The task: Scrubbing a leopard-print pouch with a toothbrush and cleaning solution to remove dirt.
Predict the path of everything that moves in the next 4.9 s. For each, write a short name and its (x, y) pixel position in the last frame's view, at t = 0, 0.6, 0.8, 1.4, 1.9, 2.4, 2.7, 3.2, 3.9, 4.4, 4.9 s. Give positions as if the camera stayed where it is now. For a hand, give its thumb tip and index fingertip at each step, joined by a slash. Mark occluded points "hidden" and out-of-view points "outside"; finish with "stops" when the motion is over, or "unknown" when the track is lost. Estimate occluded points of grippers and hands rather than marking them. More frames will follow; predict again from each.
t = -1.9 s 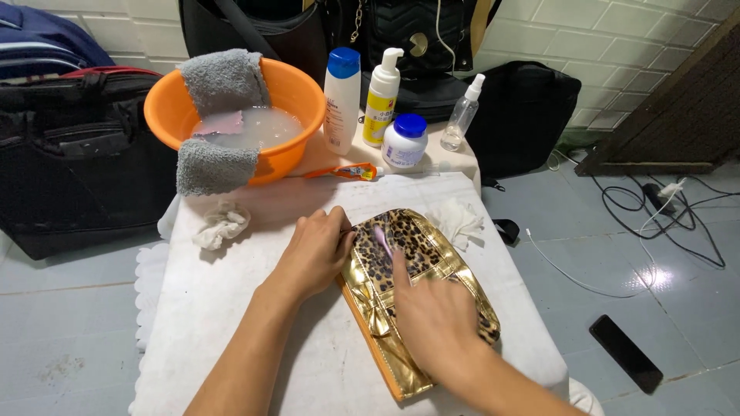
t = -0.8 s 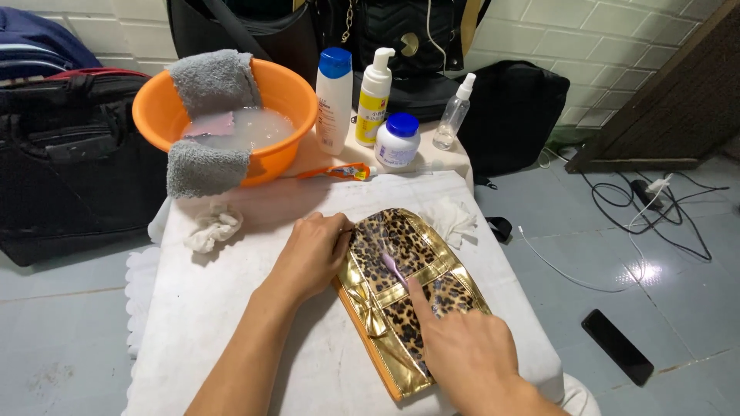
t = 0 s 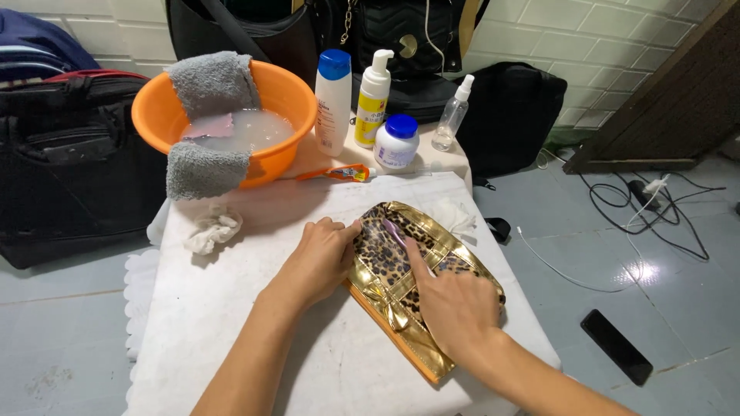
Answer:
leopard-print pouch with gold trim: (421, 289) (410, 304) (416, 304) (420, 294) (419, 294) (419, 292) (416, 293) (417, 290) (423, 285) (419, 288) (423, 282)
light purple toothbrush: (400, 237) (414, 249) (426, 245) (411, 240) (404, 241) (427, 261) (403, 258) (439, 257) (400, 292) (429, 259) (393, 261)
right hand: (432, 282)/(417, 232) (443, 284)/(433, 246) (453, 273)/(445, 249) (443, 256)/(432, 242) (434, 261)/(424, 248) (456, 286)/(443, 269) (431, 289)/(419, 265) (464, 294)/(455, 267) (428, 334)/(418, 300) (453, 297)/(439, 264) (413, 299)/(412, 269)

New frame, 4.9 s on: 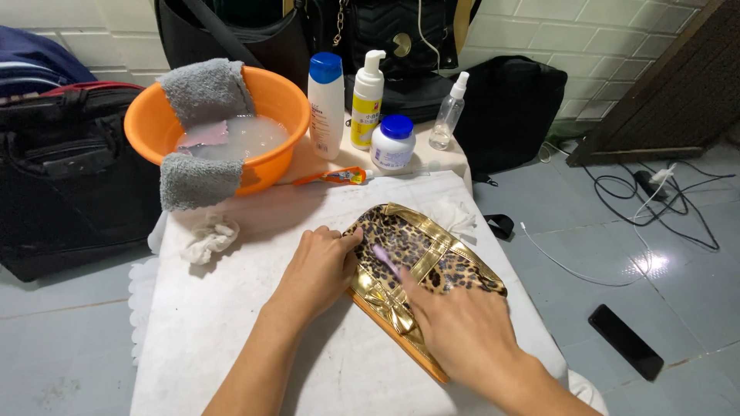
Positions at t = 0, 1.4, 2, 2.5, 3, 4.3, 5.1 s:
leopard-print pouch with gold trim: (423, 284) (424, 285) (423, 279) (427, 275) (417, 273) (417, 269) (421, 267)
light purple toothbrush: (391, 265) (388, 239) (407, 247) (395, 237) (407, 230) (441, 228) (399, 208)
left hand: (348, 258)/(358, 242) (345, 247)/(342, 231) (345, 250)/(338, 216) (348, 251)/(346, 251) (345, 254)/(355, 236) stops
right hand: (413, 303)/(411, 272) (410, 263)/(401, 250) (433, 277)/(423, 250) (414, 268)/(411, 244) (435, 255)/(421, 242) (464, 251)/(453, 243) (404, 235)/(396, 222)

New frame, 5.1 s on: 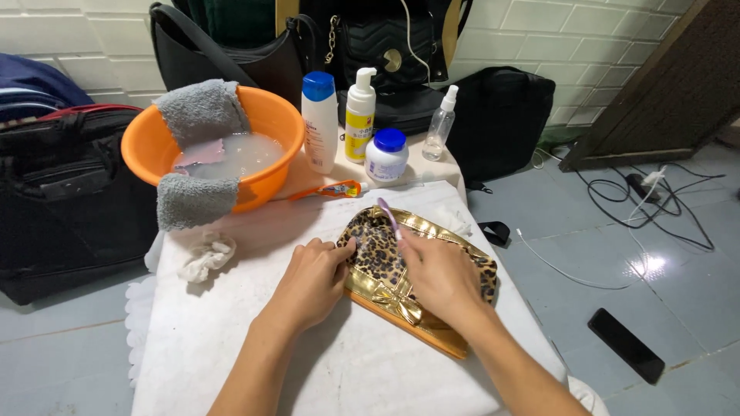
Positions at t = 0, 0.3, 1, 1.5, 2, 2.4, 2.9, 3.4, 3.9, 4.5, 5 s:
light purple toothbrush: (393, 220) (404, 220) (387, 220) (397, 219) (415, 230) (419, 229) (420, 234) (416, 246) (414, 237) (402, 279) (383, 254)
left hand: (344, 264)/(351, 251) (343, 262)/(350, 251) (344, 264)/(352, 252) (345, 265)/(352, 252) (345, 264)/(353, 252) (346, 264)/(353, 252) (348, 268)/(357, 252) (345, 266)/(353, 252) (345, 266)/(350, 253) (342, 269)/(353, 247) (344, 267)/(342, 239)
right hand: (398, 246)/(390, 234) (415, 247)/(409, 234) (400, 244)/(397, 230) (400, 242)/(400, 233) (416, 256)/(418, 248) (425, 256)/(421, 247) (442, 258)/(437, 247) (440, 266)/(430, 256) (434, 260)/(429, 253) (434, 310)/(424, 308) (408, 283)/(400, 267)

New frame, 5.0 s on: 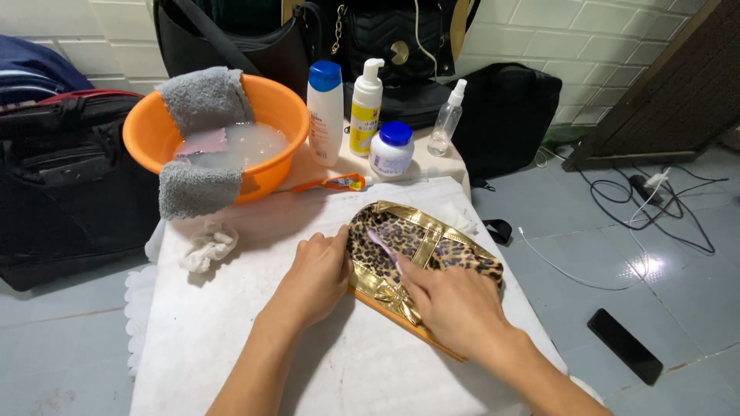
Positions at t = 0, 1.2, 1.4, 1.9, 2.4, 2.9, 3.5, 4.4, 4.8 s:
light purple toothbrush: (386, 248) (382, 241) (377, 247) (393, 250) (395, 281) (448, 271) (461, 262) (443, 286) (452, 266)
left hand: (346, 261)/(344, 232) (347, 261)/(346, 235) (347, 260)/(345, 232) (346, 260)/(343, 234) (345, 260)/(345, 242) (344, 262)/(343, 239) (354, 246)/(350, 203) (439, 335)/(408, 265) (435, 339)/(408, 265)
right hand: (411, 279)/(402, 263) (405, 267)/(395, 254) (403, 269)/(393, 261) (415, 275)/(409, 268) (425, 311)/(413, 296) (471, 302)/(460, 283) (485, 313)/(476, 268) (470, 348)/(465, 296) (476, 317)/(464, 280)

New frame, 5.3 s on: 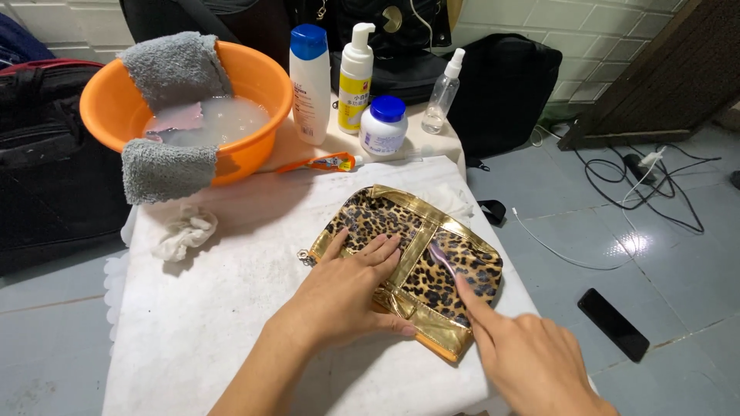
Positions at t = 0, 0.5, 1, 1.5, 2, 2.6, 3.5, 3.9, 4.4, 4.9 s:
light purple toothbrush: (446, 262) (430, 285) (442, 274) (435, 265) (407, 253) (401, 221) (383, 229) (414, 238) (387, 273) (429, 239)
left hand: (414, 343)/(398, 250) (409, 343)/(399, 248) (412, 342)/(399, 253) (408, 335)/(398, 254) (354, 303)/(348, 214) (364, 305)/(341, 215) (365, 306)/(331, 212) (368, 306)/(333, 213) (364, 306)/(332, 211) (362, 306)/(335, 212)
right hand: (478, 323)/(464, 283) (469, 340)/(447, 294) (476, 326)/(461, 281) (469, 322)/(451, 276) (443, 297)/(418, 265) (425, 256)/(408, 230) (405, 276)/(393, 243) (439, 281)/(422, 252) (430, 330)/(406, 289) (460, 288)/(442, 252)

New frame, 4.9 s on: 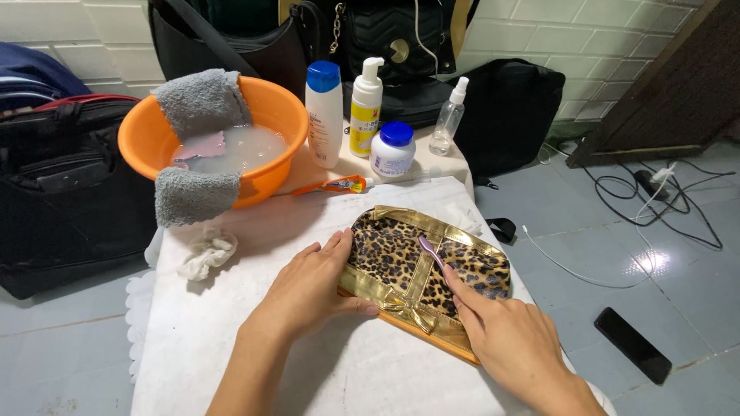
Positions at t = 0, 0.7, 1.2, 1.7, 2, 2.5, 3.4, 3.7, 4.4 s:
light purple toothbrush: (436, 258) (436, 257) (433, 256) (429, 253) (396, 245) (382, 271) (416, 238) (379, 257) (408, 238)
left hand: (373, 323)/(346, 234) (370, 326)/(348, 236) (373, 329)/(347, 236) (387, 303)/(345, 238) (377, 305)/(346, 236) stops
right hand: (467, 305)/(449, 271) (464, 304)/(448, 271) (462, 305)/(446, 270) (456, 291)/(442, 270) (423, 279)/(405, 259) (420, 308)/(394, 285) (449, 269)/(430, 256) (413, 297)/(394, 279) (431, 273)/(417, 255)

